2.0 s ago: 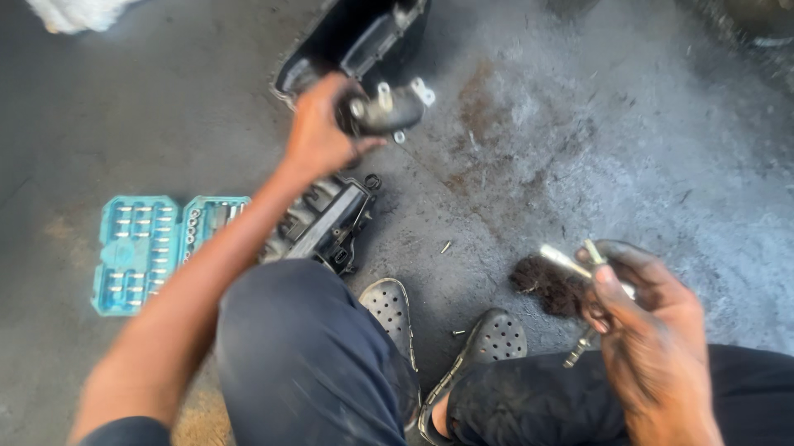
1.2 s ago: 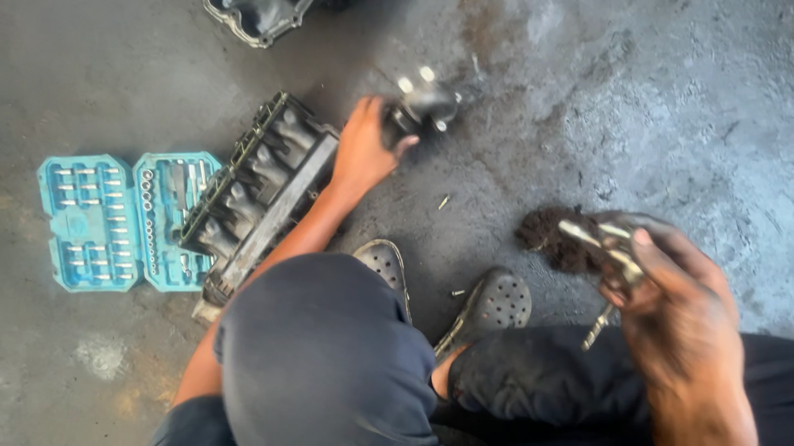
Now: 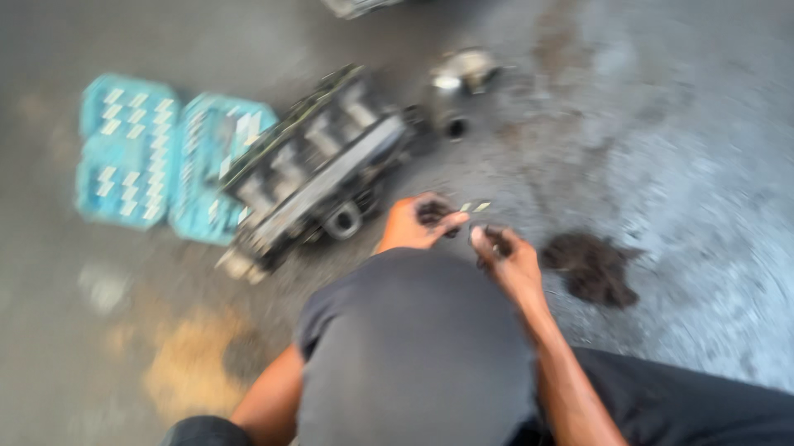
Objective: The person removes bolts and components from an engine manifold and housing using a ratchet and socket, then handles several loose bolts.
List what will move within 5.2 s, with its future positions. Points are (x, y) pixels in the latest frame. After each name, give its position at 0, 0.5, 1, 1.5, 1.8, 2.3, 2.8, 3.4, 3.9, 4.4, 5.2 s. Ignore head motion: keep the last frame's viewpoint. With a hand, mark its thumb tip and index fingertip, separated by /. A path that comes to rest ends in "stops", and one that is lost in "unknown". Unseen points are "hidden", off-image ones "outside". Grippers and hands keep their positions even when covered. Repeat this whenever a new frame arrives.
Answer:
engine intake manifold: (318, 171) (318, 171) (333, 162) (294, 185) (303, 213) (435, 214) (452, 208) (449, 210) (458, 201) (454, 209) (455, 212)
T-handle socket wrench: (499, 245) (436, 228) (467, 229) (595, 254) (720, 277) (670, 275) (555, 171) (550, 156) (541, 134) (535, 135) (533, 134)
small steel bolt: (464, 208) (396, 215) (460, 221) hidden hidden hidden hidden hidden (436, 170) (455, 165) (459, 176)
left hand: (465, 217)/(459, 213) (362, 234)/(367, 230) (265, 248)/(257, 232) (304, 247)/(245, 222) (358, 263)/(246, 190) (450, 251)/(414, 163) (496, 291)/(427, 125) (459, 123)/(485, 102) (447, 148)/(450, 107) (460, 153)/(482, 121) (463, 165)/(475, 131)
right hand: (475, 235)/(482, 230) (407, 223)/(419, 212) (457, 217)/(459, 215) (589, 245)/(577, 231) (770, 275)/(759, 266) (627, 232)/(637, 188) (517, 136)/(536, 99) (491, 129)/(502, 95) (525, 132)/(534, 93) (520, 138)/(531, 98) (533, 131)/(539, 94)

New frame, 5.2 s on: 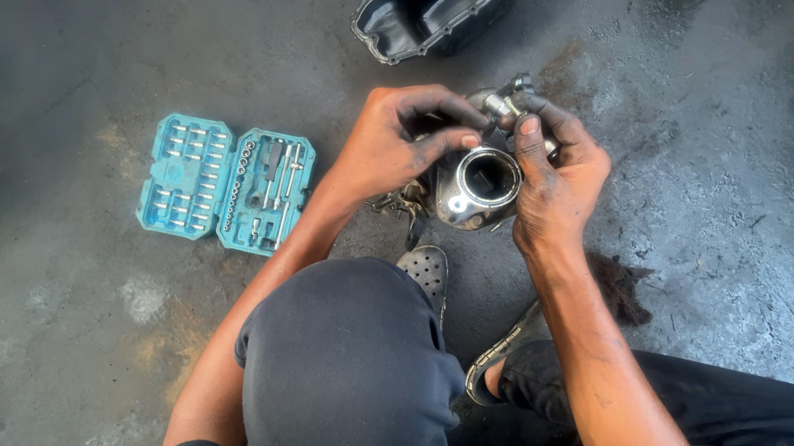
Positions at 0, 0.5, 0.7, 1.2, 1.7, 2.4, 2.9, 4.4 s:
T-handle socket wrench: (521, 126) (522, 127) (524, 126) (523, 127) (523, 126) (522, 126) (516, 126) (505, 127)
small steel bolt: (479, 134) (481, 133) (477, 128) (483, 133) (482, 141) (479, 153) (447, 99) (459, 128)
left hand: (476, 144)/(483, 121) (479, 145)/(490, 120) (472, 136)/(485, 111) (478, 139)/(487, 116) (484, 139)/(487, 120) (467, 159)/(480, 140) (441, 108)/(470, 71) (453, 136)/(467, 110)

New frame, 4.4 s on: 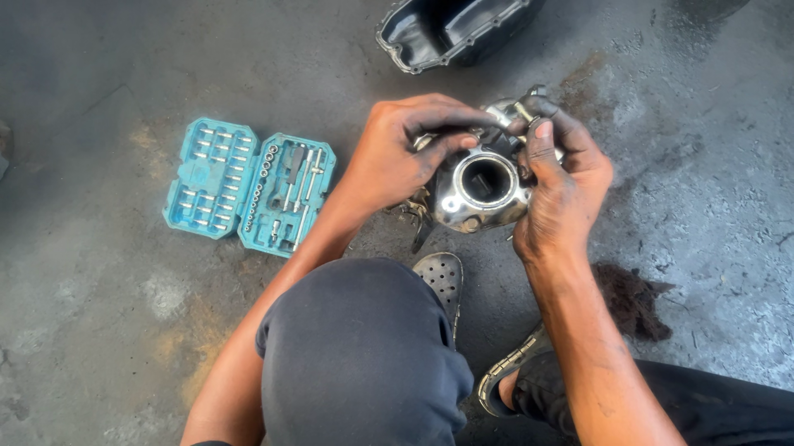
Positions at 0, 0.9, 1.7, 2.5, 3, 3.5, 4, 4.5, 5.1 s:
engine intake manifold: (471, 186) (449, 146) (443, 147) (443, 147) (441, 148) (440, 147) stops
T-handle socket wrench: (524, 134) (491, 101) (553, 126) (528, 132) (527, 139) (678, 82) (697, 62) (681, 38) (578, 90)
small steel bolt: (524, 113) (490, 70) (493, 150) (477, 150) (477, 151) (478, 152) (479, 152) (487, 151) (475, 148)
small steel bolt: (478, 134) hidden (391, 110) (392, 108) (387, 109) (387, 108) (384, 109) stops
left hand: (471, 142)/(487, 116) (394, 95)/(391, 89) (397, 101)/(400, 97) (399, 100)/(399, 96) (394, 100)/(395, 98) (391, 100)/(397, 100) (388, 100)/(396, 100) stops
right hand: (537, 124)/(536, 108) (507, 85)/(501, 70) (500, 154)/(519, 127) (476, 157)/(497, 126) (472, 167)/(500, 128) (477, 162)/(496, 133) (481, 145)/(500, 124) (512, 151)/(494, 110) (495, 154)/(494, 125)

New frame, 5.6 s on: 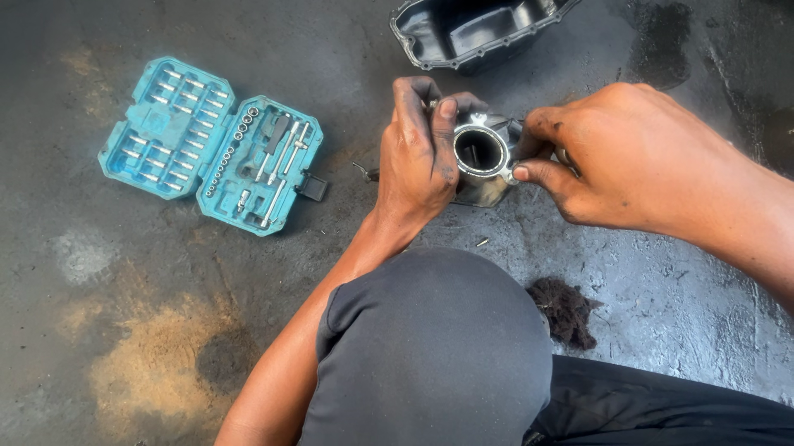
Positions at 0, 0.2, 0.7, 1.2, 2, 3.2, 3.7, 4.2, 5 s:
engine intake manifold: (479, 157) (479, 157) (477, 155) (477, 155) (479, 156) (469, 167) (472, 166) (469, 179) (462, 186)
T-handle socket wrench: (564, 157) hidden hidden (708, 123) (744, 115) (701, 98) (755, 163) hidden hidden
small steel bolt: (512, 171) hidden hidden hidden (520, 166) hidden hidden hidden (483, 215)
left hand: (446, 96)/(443, 96) (446, 95)/(442, 96) (443, 95)/(440, 95) (445, 95)/(440, 94) (447, 95)/(443, 96) (441, 95)/(442, 97) (445, 94)/(440, 99) (449, 101)/(437, 104) (458, 108)/(447, 112)
right hand: (529, 175)/(538, 151) (526, 178)/(538, 147) (519, 172)/(542, 147) (512, 186)/(547, 158) (516, 203)/(537, 145) (507, 195)/(525, 184) (507, 198)/(542, 186) (495, 204)/(535, 206) (486, 192)/(493, 202)

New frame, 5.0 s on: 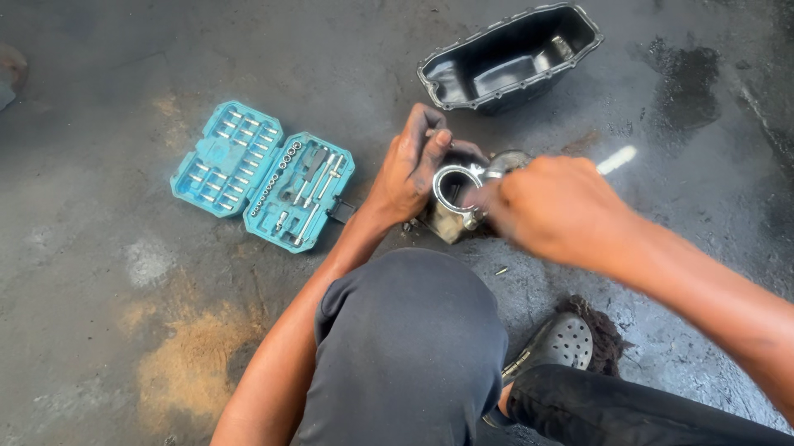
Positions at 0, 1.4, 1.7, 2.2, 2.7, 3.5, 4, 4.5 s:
engine intake manifold: (455, 196) (456, 197) (451, 206) (433, 196) (433, 192) (418, 178) (433, 187) (437, 186)
T-handle socket wrench: (613, 161) (495, 326) (494, 358) stops
small steel bolt: (471, 218) hidden hidden hidden hidden (495, 163) (467, 165) (474, 170)
left hand: (448, 130)/(443, 136) (430, 111)/(459, 135) (434, 124)/(458, 148) (421, 111)/(435, 138) (451, 174)/(421, 115) (448, 191)/(404, 111) (460, 204)/(430, 117) (465, 202)/(440, 114)
right hand: (471, 196)/(482, 209) (511, 314)/(499, 322) (518, 301)/(526, 309) (522, 166)/(529, 176) (509, 173)/(516, 162) (507, 167)/(506, 142) (485, 167)/(473, 150) (495, 172)/(486, 157)

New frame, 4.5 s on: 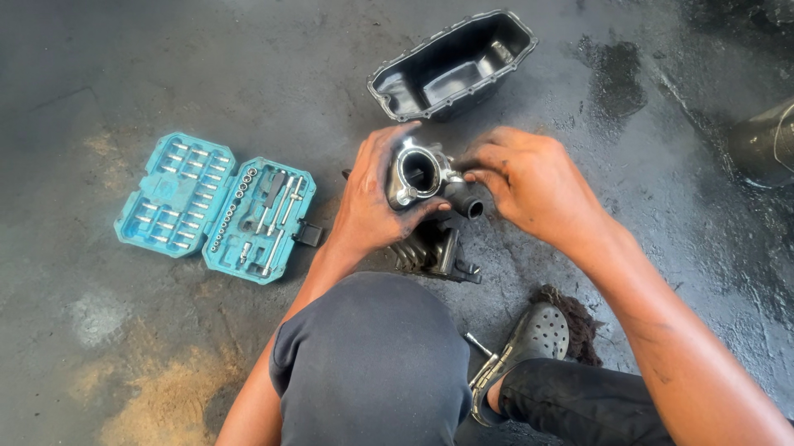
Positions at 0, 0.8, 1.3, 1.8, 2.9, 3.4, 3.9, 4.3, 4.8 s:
engine intake manifold: (421, 195) (422, 193) (419, 195) (424, 197) (422, 198) (427, 200) (436, 202) (432, 203) (428, 200)
left hand: (450, 208)/(416, 124) (450, 209)/(417, 124) (449, 212)/(416, 125) (452, 216)/(422, 125) (451, 212)/(425, 128) (443, 238)/(432, 134) (446, 245)/(427, 119) (456, 226)/(421, 143) (451, 224)/(416, 139)
right hand: (476, 175)/(466, 162) (457, 174)/(483, 169) (452, 173)/(482, 185) (450, 171)/(472, 166) (450, 167)/(481, 183) (447, 183)/(484, 178) (472, 184)/(498, 194) (462, 199)/(484, 183) (468, 196)/(490, 185)

